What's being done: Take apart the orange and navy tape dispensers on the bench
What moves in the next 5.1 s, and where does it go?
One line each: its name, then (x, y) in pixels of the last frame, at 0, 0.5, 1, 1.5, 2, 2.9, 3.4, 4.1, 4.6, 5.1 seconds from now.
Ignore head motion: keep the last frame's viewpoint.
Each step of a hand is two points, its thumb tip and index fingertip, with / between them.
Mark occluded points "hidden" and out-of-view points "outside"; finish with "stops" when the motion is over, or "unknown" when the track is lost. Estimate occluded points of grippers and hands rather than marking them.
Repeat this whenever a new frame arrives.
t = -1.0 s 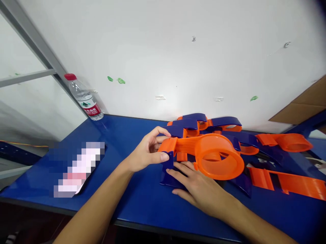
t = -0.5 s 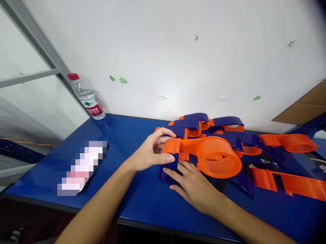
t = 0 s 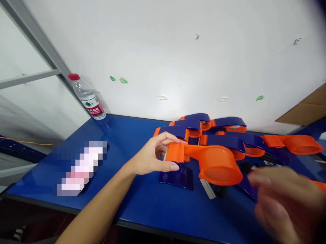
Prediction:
orange tape dispenser body: (206, 160) (215, 208) (210, 199) (214, 199) (216, 200) (218, 200) (219, 202) (221, 202) (239, 199) (237, 201)
small navy side cap: (177, 167) (180, 171) (191, 162) (191, 161) (190, 162) (192, 161) (191, 163) (191, 161) (180, 148) (165, 154)
left hand: (178, 172)/(180, 146) (190, 187)/(196, 158) (194, 173)/(202, 155) (193, 172)/(200, 157) (192, 172)/(200, 157) (194, 167)/(198, 157) (192, 170)/(198, 158) (193, 170)/(199, 158) (183, 156)/(183, 149) (171, 160)/(166, 156)
right hand: (259, 196)/(258, 185) (201, 188)/(188, 158) (204, 163)/(196, 151) (204, 164)/(196, 152) (204, 163)/(195, 152) (206, 162)/(197, 153) (204, 163)/(196, 153) (205, 161)/(196, 152) (216, 154)/(204, 146) (214, 157)/(202, 149)

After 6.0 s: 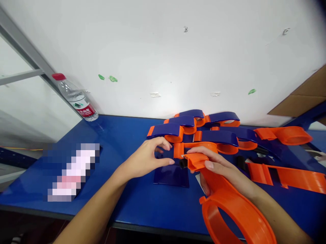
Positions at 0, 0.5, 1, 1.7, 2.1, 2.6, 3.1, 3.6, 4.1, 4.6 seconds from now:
orange tape dispenser body: (228, 201) (211, 198) (222, 196) (230, 192) (228, 193) (225, 201) (223, 202) (224, 199) (227, 194) (235, 189)
black roller: (183, 163) (173, 153) (170, 160) (174, 163) stops
serrated metal blade: hidden hidden hidden hidden hidden (186, 160) (184, 167) (182, 164) (183, 166) (182, 169)
left hand: (174, 163)/(170, 154) (176, 158)/(176, 151) (167, 161)/(169, 157) (168, 163)/(172, 161) (177, 184)/(176, 162) (172, 192)/(177, 161) (183, 157)/(175, 175) (185, 161)/(176, 176) (185, 161)/(177, 177) (182, 162)/(173, 177)
right hand: (201, 161)/(188, 153) (194, 159)/(185, 151) (203, 156)/(191, 147) (209, 148)/(199, 142) (207, 150)/(197, 143) (200, 168)/(187, 154) (196, 179)/(185, 155) (194, 169)/(186, 157) (199, 164)/(190, 158) (209, 156)/(198, 149)

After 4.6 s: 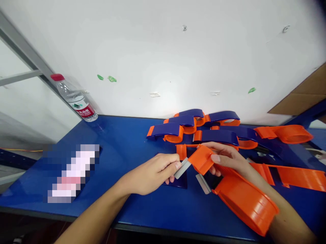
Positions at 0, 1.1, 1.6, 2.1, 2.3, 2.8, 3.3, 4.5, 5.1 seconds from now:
orange tape dispenser body: (235, 188) (227, 194) (218, 208) (197, 176) (186, 191) (179, 194) (179, 199) (177, 195) (179, 195)
serrated metal blade: (182, 169) (175, 192) (172, 194) (169, 196) stops
left hand: (182, 162)/(173, 177) (173, 189)/(169, 192) (184, 205)/(196, 171) (161, 196)/(159, 164) (148, 218)/(159, 177) (142, 213)/(161, 177) (143, 214)/(155, 187) (145, 210)/(155, 183) (155, 175)/(156, 158)
right hand: (209, 155)/(199, 149) (201, 168)/(193, 156) (188, 180)/(185, 170) (217, 199)/(200, 158) (201, 220)/(193, 190) (200, 219)/(191, 191) (200, 229)/(195, 199) (195, 222)/(192, 195) (195, 229)/(193, 186)

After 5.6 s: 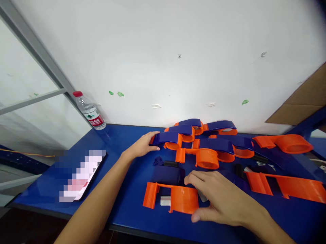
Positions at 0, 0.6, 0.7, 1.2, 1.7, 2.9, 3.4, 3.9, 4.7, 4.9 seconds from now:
orange tape dispenser body: (174, 198) (174, 198) (174, 198) (174, 198) (178, 197) (177, 194) (176, 197) (148, 162) (141, 143) (138, 141)
navy dispenser cover: (169, 175) (169, 175) (169, 175) (174, 174) (179, 174) (177, 172) (176, 173) (152, 148) hidden hidden
orange tape dispenser body: (169, 142) (167, 138) (169, 139) (223, 171) (268, 188) hidden (266, 188) (263, 189) (256, 185) (256, 185)
navy dispenser cover: (166, 138) (164, 133) (165, 133) (225, 161) (271, 176) hidden (269, 176) (267, 176) (261, 174) (260, 174)
left hand: (161, 147)/(161, 132) (157, 146)/(157, 130) (159, 148)/(159, 130) (199, 189)/(188, 140) (181, 227)/(187, 175) (170, 221)/(182, 171) (165, 208)/(181, 170) (142, 167)/(154, 146) (137, 147)/(148, 132) (135, 152)/(146, 128)
right hand: (187, 224)/(186, 190) (193, 173)/(188, 160) (195, 170)/(195, 151) (233, 174)/(232, 149) (299, 192)/(280, 162) unknown

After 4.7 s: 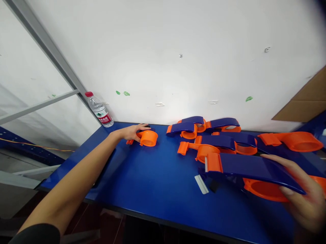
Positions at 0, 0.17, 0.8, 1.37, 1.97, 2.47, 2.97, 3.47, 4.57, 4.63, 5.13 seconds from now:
orange tape dispenser body: (255, 179) (254, 179) (245, 182) (198, 157) (176, 154) (176, 156) stops
navy dispenser cover: (259, 168) (258, 168) (245, 171) (195, 147) (185, 147) (183, 149) (183, 150) (182, 150) (180, 150) stops
left hand: (141, 143)/(151, 129) (140, 147)/(150, 126) (150, 143)/(152, 126) (180, 166)/(182, 142) (182, 170)/(182, 144) (186, 172)/(184, 153) (185, 172)/(184, 156) (185, 172)/(184, 156) (186, 169)/(182, 161) (186, 170)/(183, 160) (187, 174)/(184, 164)
right hand: (272, 181)/(263, 159) (272, 181)/(262, 160) (260, 183)/(249, 160) (210, 155)/(205, 135) (194, 162)/(182, 155) (191, 162)/(185, 157) (192, 161)/(186, 157) (192, 161)/(185, 157) (193, 162)/(184, 156) (194, 163)/(183, 155) (195, 164)/(186, 159)

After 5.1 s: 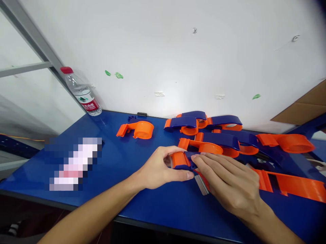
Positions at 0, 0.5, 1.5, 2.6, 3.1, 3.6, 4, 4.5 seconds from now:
orange tape dispenser body: (182, 160) (187, 170) (204, 160) (197, 161) (199, 198) (198, 193) (199, 196) (201, 197)
navy dispenser cover: (195, 159) (209, 172) hidden (174, 178) stops
left hand: (196, 181)/(189, 167) (197, 197)/(195, 162) (156, 165)/(170, 135) (177, 173)/(181, 139) (176, 161)/(184, 150) (184, 164)/(192, 149) (183, 168)/(192, 156) (181, 167)/(189, 158)
right hand: (207, 170)/(195, 162) (209, 187)/(198, 168) unknown

